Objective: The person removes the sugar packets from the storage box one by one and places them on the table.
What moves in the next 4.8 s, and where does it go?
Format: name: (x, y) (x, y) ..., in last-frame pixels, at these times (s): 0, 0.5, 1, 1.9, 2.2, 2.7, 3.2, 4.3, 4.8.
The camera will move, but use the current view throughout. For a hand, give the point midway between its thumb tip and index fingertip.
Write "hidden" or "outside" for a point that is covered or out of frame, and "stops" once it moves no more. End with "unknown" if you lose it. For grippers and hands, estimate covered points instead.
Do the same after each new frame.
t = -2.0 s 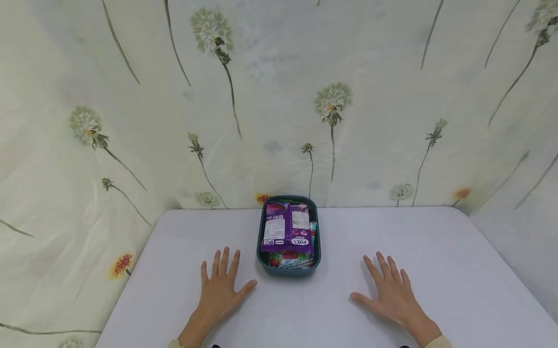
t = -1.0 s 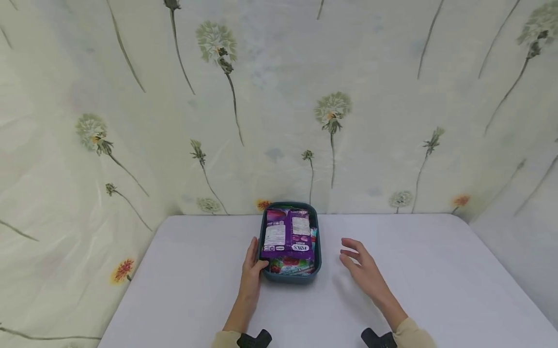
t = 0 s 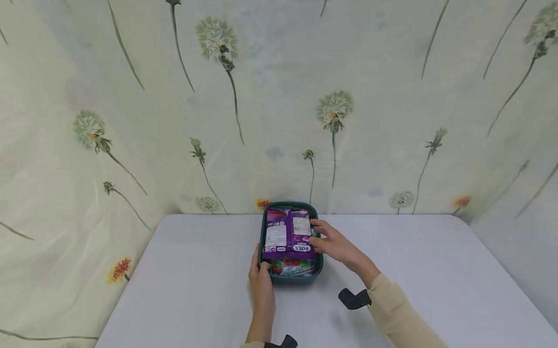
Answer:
purple Fox's candy packet: (289, 235) (287, 234) (287, 235) (290, 237) (305, 236) (314, 237) (320, 234) (331, 232) (334, 234)
dark teal plastic storage box: (291, 244) (291, 243) (291, 244) (290, 244) (288, 244) (288, 244) (284, 245) (277, 246) (276, 246)
left hand: (275, 249) (276, 249) (276, 250) (273, 249) (270, 250) (268, 251) (265, 251) (258, 252) (257, 252)
right hand: (320, 228) (316, 224) (310, 227) (313, 225) (330, 224) (339, 224) (345, 221) (357, 221) (358, 223)

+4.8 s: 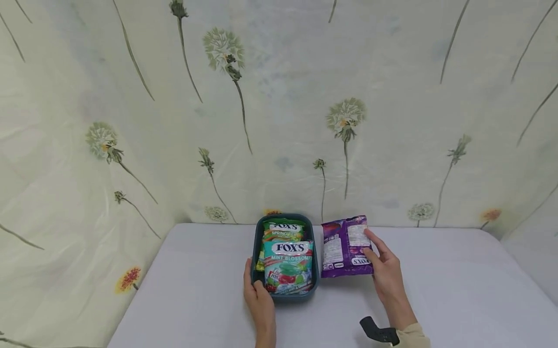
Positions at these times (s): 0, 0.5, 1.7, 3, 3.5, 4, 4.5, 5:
purple Fox's candy packet: (346, 247) (341, 253) (343, 258) (351, 262) stops
teal Fox's mint candy packet: (289, 267) (289, 267) (289, 267) (283, 265) (275, 269) (277, 268) (281, 268) (283, 269)
right hand: (372, 236) (369, 239) (370, 254) (313, 253) (297, 259) stops

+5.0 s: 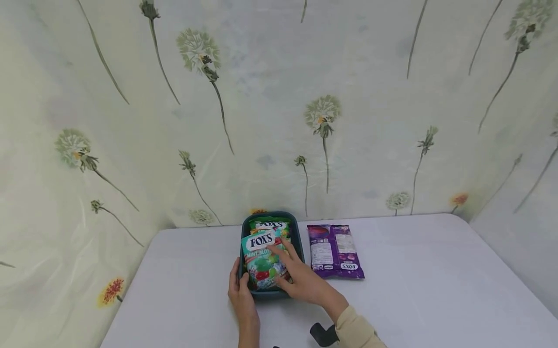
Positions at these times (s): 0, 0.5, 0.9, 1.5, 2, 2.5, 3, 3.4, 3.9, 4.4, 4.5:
teal Fox's mint candy packet: (265, 259) (271, 257) (276, 256) (287, 249) (294, 244) (300, 242) (312, 238) (320, 235) (327, 234) (336, 232) (339, 231)
right hand: (283, 258) (288, 255) (295, 248) (308, 240) (318, 235) (324, 232) (337, 227) (344, 226) (350, 225) (361, 224) (363, 224)

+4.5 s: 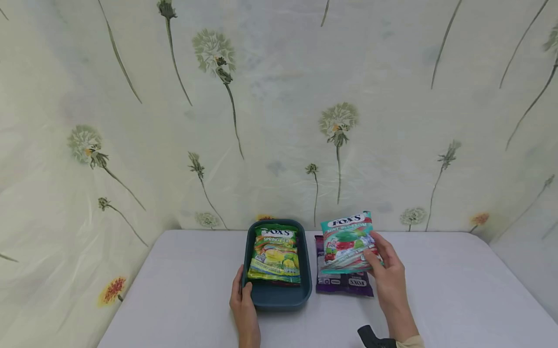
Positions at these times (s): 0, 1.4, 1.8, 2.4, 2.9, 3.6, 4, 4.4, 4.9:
teal Fox's mint candy packet: (348, 244) (369, 245) (375, 247) (380, 248) (388, 250) (392, 256) (392, 258) (388, 259) (385, 259)
right hand: (375, 238) (396, 239) (403, 241) (408, 242) (415, 243) (419, 248) (419, 250) (416, 255) (413, 257)

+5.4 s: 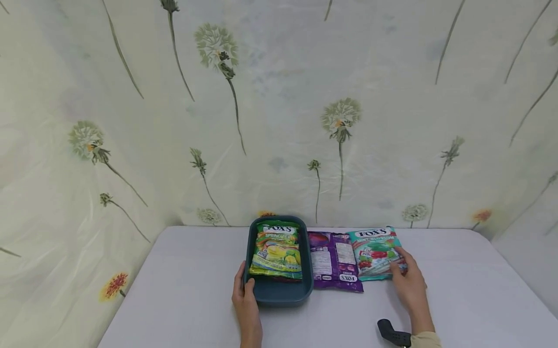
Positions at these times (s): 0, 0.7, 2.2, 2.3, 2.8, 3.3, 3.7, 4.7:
right hand: (403, 251) (401, 254) (297, 242) (294, 240) (292, 245) (295, 243) stops

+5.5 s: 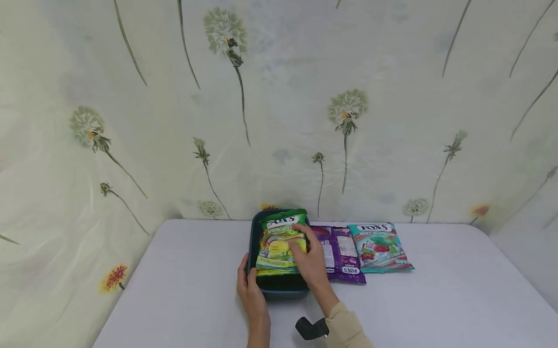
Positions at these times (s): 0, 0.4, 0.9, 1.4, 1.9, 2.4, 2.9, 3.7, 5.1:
green and yellow Fox's candy packet: (282, 244) (282, 248) (286, 249) (288, 249) (293, 253) (298, 255) (302, 257) (308, 258) (320, 264)
right hand: (301, 229) (302, 232) (307, 233) (309, 234) (314, 238) (319, 240) (324, 242) (330, 245) (344, 250)

